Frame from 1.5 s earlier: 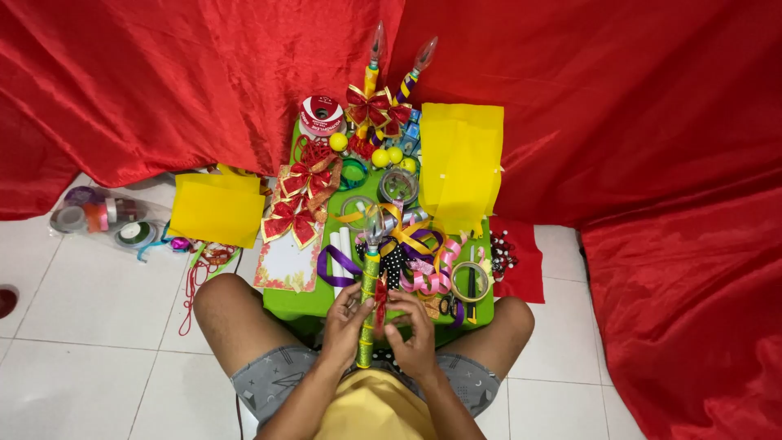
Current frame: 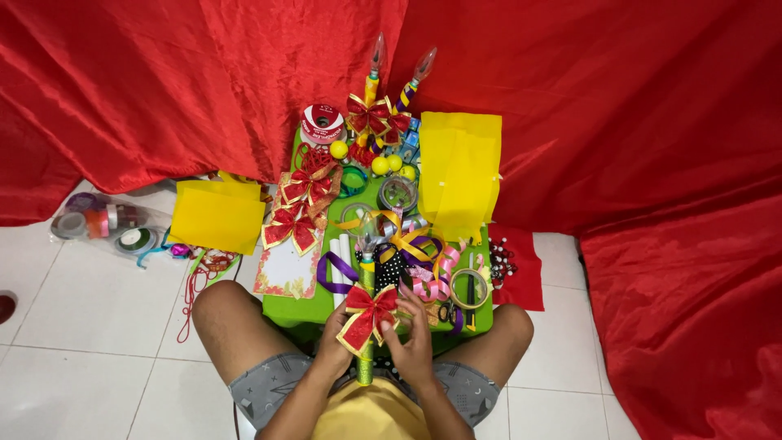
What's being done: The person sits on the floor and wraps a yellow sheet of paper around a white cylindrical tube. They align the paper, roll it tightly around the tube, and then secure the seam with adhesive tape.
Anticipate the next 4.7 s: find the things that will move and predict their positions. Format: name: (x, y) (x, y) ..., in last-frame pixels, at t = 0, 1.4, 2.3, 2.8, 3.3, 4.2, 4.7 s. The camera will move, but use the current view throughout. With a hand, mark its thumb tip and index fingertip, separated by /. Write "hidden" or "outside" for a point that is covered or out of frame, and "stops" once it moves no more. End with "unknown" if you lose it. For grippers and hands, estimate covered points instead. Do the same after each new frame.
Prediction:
green candle decoration with red bow: (368, 306) (370, 295) (333, 174) (359, 143) (364, 143) (371, 137) (383, 135)
left hand: (374, 316)/(372, 300) (372, 311)/(371, 289) (330, 176)/(329, 159) (357, 144)/(356, 123) (357, 145)/(362, 126) (361, 138)/(369, 122) (356, 128)/(357, 123)
right hand: (383, 324)/(393, 300) (356, 351)/(374, 305) (379, 318)/(382, 303) stops

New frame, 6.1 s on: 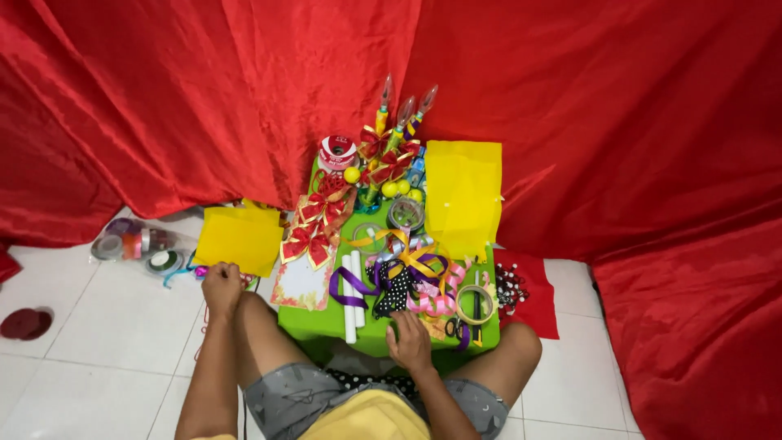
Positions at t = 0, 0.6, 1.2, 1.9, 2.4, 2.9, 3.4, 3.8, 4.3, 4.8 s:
white cylindrical tube: (348, 298) (348, 298) (347, 290) (340, 260) (346, 268) (344, 266) (353, 265) (352, 266) (345, 268) (345, 269)
purple ribbon: (349, 286) (349, 286) (349, 286) (349, 286) (349, 286) (349, 286) (342, 266) (344, 270) (383, 243) (373, 238)
left hand: (231, 268)/(233, 280) (361, 321)/(339, 291) (357, 321)/(336, 286) (336, 292)/(315, 259) (341, 289)/(323, 266) (339, 292)/(320, 270) (341, 294)/(327, 268) stops
right hand: (388, 324)/(391, 314) (392, 326)/(392, 316) (393, 326)/(393, 316) (392, 326)/(392, 313) (391, 323)/(393, 312) (385, 318)/(391, 305) (344, 301)/(345, 287) (343, 298)/(341, 292) (373, 269)/(374, 265) (409, 225)/(429, 211)

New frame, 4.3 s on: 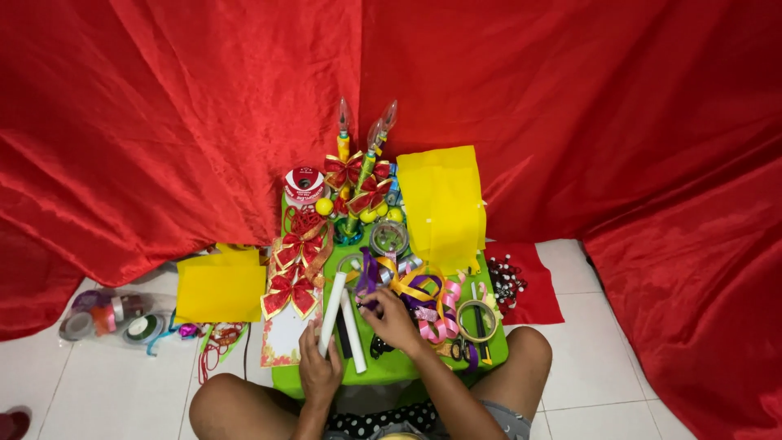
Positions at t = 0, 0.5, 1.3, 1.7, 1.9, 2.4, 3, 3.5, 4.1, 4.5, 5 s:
white cylindrical tube: (331, 315) (332, 315) (328, 316) (304, 320) (321, 327) (319, 377) (359, 413) (380, 411) (373, 404) (377, 396) (374, 378)
yellow paper sheet: (447, 235) (445, 233) (421, 231) (391, 350) (395, 357) (401, 354) (398, 424) (401, 426) outside outside outside
left hand: (331, 340)/(313, 321) (332, 341)/(316, 321) (331, 342)/(312, 323) (315, 349)/(289, 331) (327, 359)/(311, 336) (346, 387)/(338, 380) (371, 422)/(357, 416) (387, 420)/(380, 416) (394, 419)/(386, 416) (401, 417)/(371, 418) (404, 414)/(377, 412)
right hand: (361, 309)/(362, 305) (391, 252)/(410, 233) (457, 229)/(447, 217) (410, 332)/(416, 317) (411, 354)/(412, 346) (417, 362)/(424, 362) (405, 405)/(412, 404) (403, 426)/(398, 394) (402, 421)/(397, 414) (414, 412)/(408, 407) (416, 410)/(412, 408)

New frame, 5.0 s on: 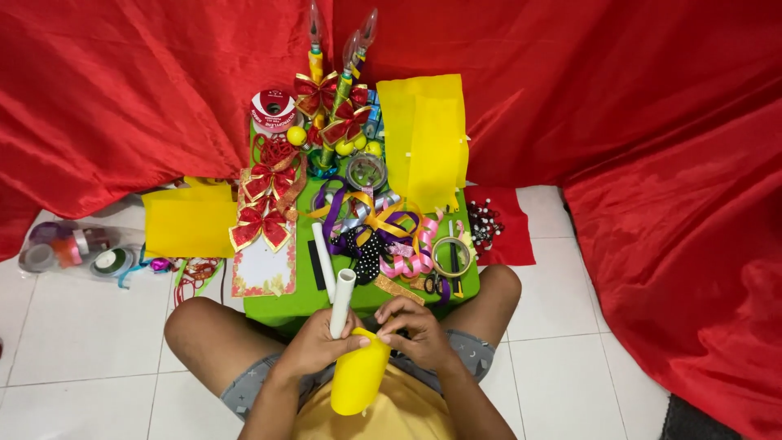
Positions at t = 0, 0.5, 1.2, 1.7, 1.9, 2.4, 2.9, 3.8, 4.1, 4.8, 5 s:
white cylindrical tube: (341, 307) (298, 309) (291, 319) (290, 314) (281, 308) (270, 301) (263, 308) (348, 357) (327, 329) (294, 326) (295, 326)
yellow paper sheet: (360, 373) (348, 360) (329, 361) (331, 355) (337, 333) (338, 308) (342, 303) (355, 377) (367, 356) (332, 345) (333, 344)
left hand: (370, 340)/(344, 338) (332, 334)/(307, 336) (323, 337)/(300, 341) (324, 330)/(299, 336) (322, 315)/(300, 325) (311, 298)/(294, 311) (308, 303)/(289, 317) (363, 354)/(356, 352) (351, 332)/(347, 333) (324, 332)/(299, 346) (324, 334)/(300, 346)
right hand: (381, 336)/(377, 334) (458, 268)/(454, 267) (467, 240)/(473, 235) (464, 241)/(483, 249) (473, 231)/(480, 229) (377, 304)/(368, 309) (381, 312)/(377, 307) (374, 349)/(373, 345) (388, 349)/(386, 344) (477, 250)/(472, 253) (475, 249)/(471, 251)

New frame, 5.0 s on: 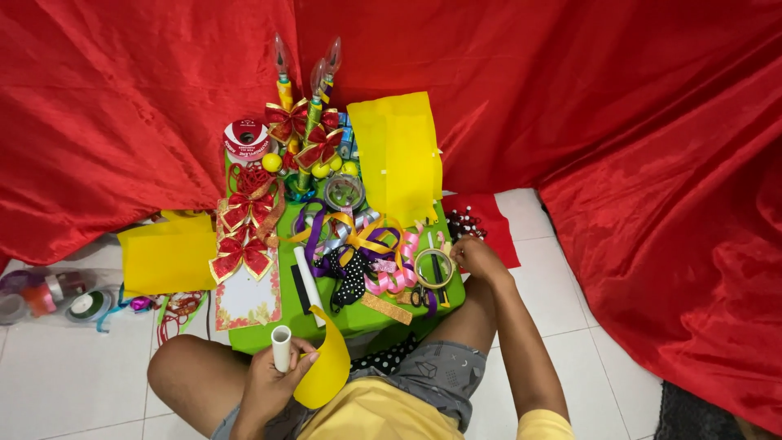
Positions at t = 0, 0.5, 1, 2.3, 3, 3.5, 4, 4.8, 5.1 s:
white cylindrical tube: (282, 351) (282, 350) (274, 347) (278, 326) (298, 324) (334, 316) (333, 319) (360, 358) (362, 354)
yellow paper sheet: (323, 365) (321, 369) (322, 357) (341, 332) (369, 323) (366, 330) (363, 330) (362, 375) (365, 370)
left hand: (313, 356)/(289, 371) (313, 355)/(289, 371) (310, 346)/(289, 362) (315, 343)/(297, 350) (302, 332)/(313, 327) (335, 333)/(332, 319) (332, 338)/(329, 323) (346, 372)/(352, 354) (345, 367)/(350, 349)
right hand: (457, 256)/(453, 258) (448, 254)/(454, 243) (430, 257)/(430, 253) (372, 343)/(367, 335) (389, 317)/(374, 305) (382, 326)/(362, 312) (393, 326)/(374, 312) (376, 361)/(363, 332) (376, 355)/(366, 335)

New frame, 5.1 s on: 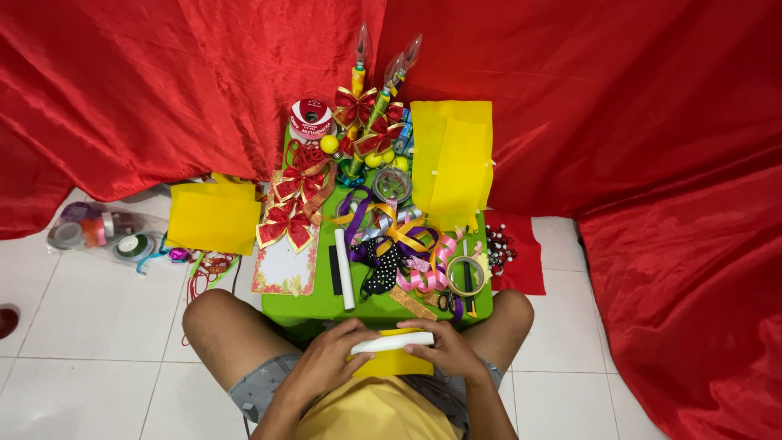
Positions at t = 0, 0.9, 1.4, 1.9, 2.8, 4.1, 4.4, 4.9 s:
white cylindrical tube: (390, 343) (425, 289) (310, 340) (308, 346) (390, 308) (396, 314) stops
yellow paper sheet: (391, 359) (407, 312) (310, 363) (316, 366) (382, 335) (385, 340) stops
left hand: (374, 352)/(380, 336) (365, 362)/(357, 373) (436, 400)/(444, 417) (394, 350)/(414, 356) (346, 311)/(349, 295) (358, 315)/(358, 302) stops
right hand: (403, 347)/(396, 326) (457, 310)/(455, 299) (359, 345)/(356, 333) (357, 348)/(353, 335) (423, 316)/(421, 303) (422, 326)/(420, 307) (425, 324)/(423, 308) (432, 326)/(430, 310)

